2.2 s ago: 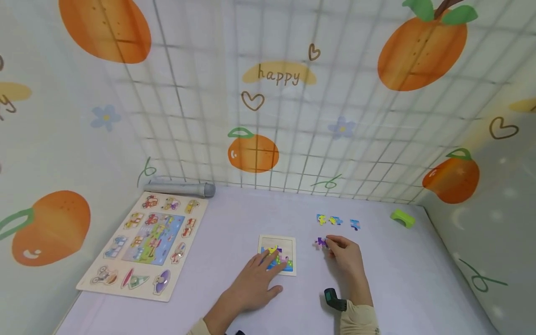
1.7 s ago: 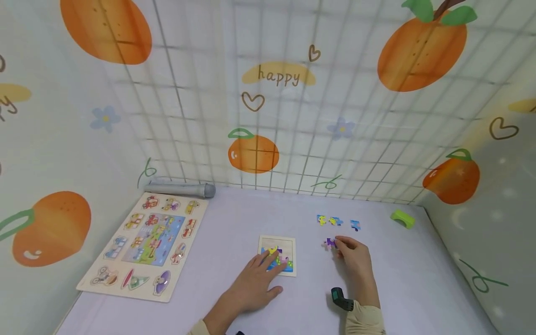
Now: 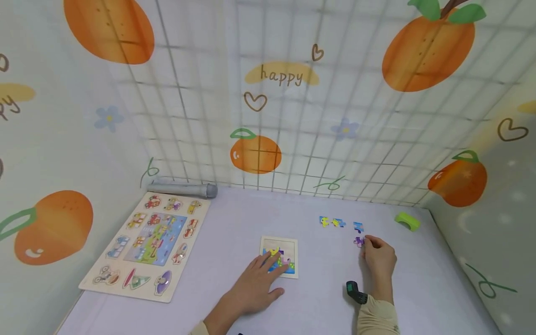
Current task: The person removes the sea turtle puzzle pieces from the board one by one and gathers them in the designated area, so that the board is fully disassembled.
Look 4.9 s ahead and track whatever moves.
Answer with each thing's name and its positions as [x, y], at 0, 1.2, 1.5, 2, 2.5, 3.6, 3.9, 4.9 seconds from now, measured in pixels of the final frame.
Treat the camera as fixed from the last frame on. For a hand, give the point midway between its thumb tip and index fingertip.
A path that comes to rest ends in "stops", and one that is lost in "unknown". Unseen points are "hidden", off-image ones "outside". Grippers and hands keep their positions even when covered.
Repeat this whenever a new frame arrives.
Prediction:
right hand: [365, 238] [361, 240] [361, 239] [363, 240] [358, 239] [292, 241] [280, 245] [278, 247]

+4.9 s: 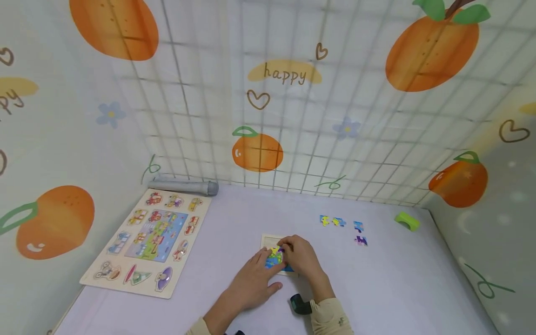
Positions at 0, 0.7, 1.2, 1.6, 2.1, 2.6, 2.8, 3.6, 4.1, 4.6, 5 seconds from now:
green, yellow and purple jigsaw piece: [279, 253] [278, 253] [278, 253] [279, 252] [278, 252] [278, 252] [278, 252] [278, 252] [280, 248] [291, 245] [306, 242]
right hand: [279, 245] [279, 245] [277, 247] [278, 248] [278, 246] [277, 247] [277, 247] [279, 248] [281, 244] [294, 240] [308, 239]

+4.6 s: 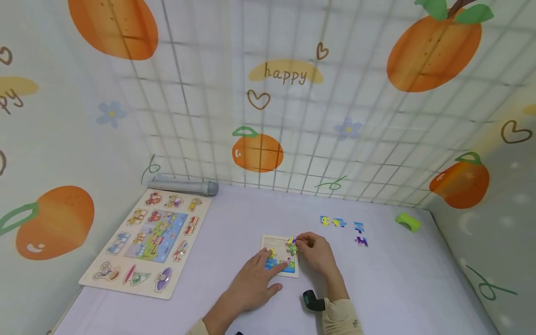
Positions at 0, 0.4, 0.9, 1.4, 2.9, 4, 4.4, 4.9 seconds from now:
green, yellow and purple jigsaw piece: [291, 246] [306, 243] [318, 242] [333, 240] [341, 237] stops
right hand: [295, 241] [309, 239] [320, 238] [336, 237] [341, 240] [330, 234] [302, 237] [273, 249]

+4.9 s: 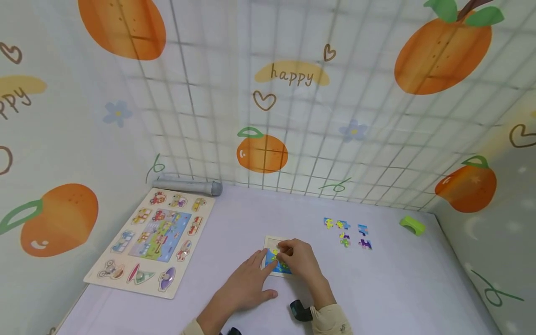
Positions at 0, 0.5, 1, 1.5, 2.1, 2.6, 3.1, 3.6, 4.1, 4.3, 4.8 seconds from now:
blue and yellow jigsaw piece: [272, 255] [272, 254] [272, 254] [272, 254] [273, 252] [275, 251] [281, 250] [300, 246] [313, 244] stops
right hand: [276, 250] [274, 253] [274, 253] [274, 251] [276, 249] [278, 247] [284, 244] [302, 240] [315, 240] [317, 240] [313, 244]

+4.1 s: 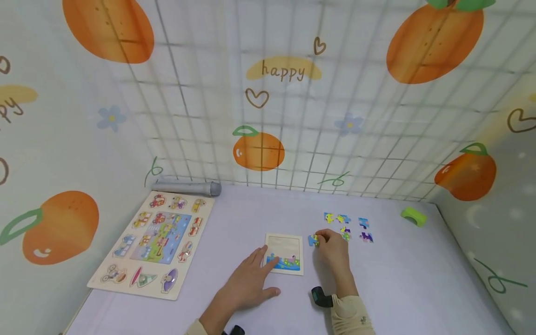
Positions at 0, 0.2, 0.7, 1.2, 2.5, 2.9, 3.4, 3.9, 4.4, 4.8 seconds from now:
blue and yellow jigsaw piece: [314, 240] [316, 240] [316, 239] [321, 237] [329, 232] stops
right hand: [316, 236] [317, 235] [314, 239] [319, 237] [327, 230] [328, 230] [328, 229] [327, 227] [327, 227] [321, 229]

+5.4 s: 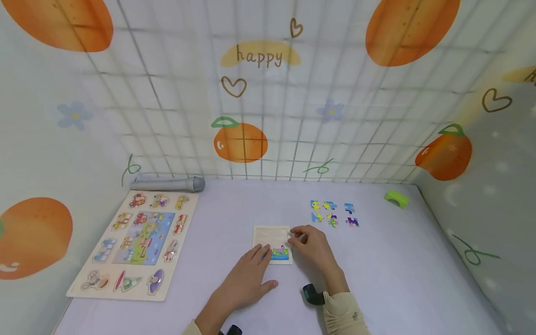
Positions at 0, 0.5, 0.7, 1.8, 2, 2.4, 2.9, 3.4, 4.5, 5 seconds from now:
pink and blue jigsaw piece: [283, 253] [284, 253] [284, 253] [285, 253] [292, 251] [304, 248] [319, 245] [335, 241] [355, 237] [357, 237]
right hand: [288, 237] [282, 253] [281, 253] [282, 246] [290, 244] [303, 244] [317, 241] [335, 237] [358, 233] [360, 233]

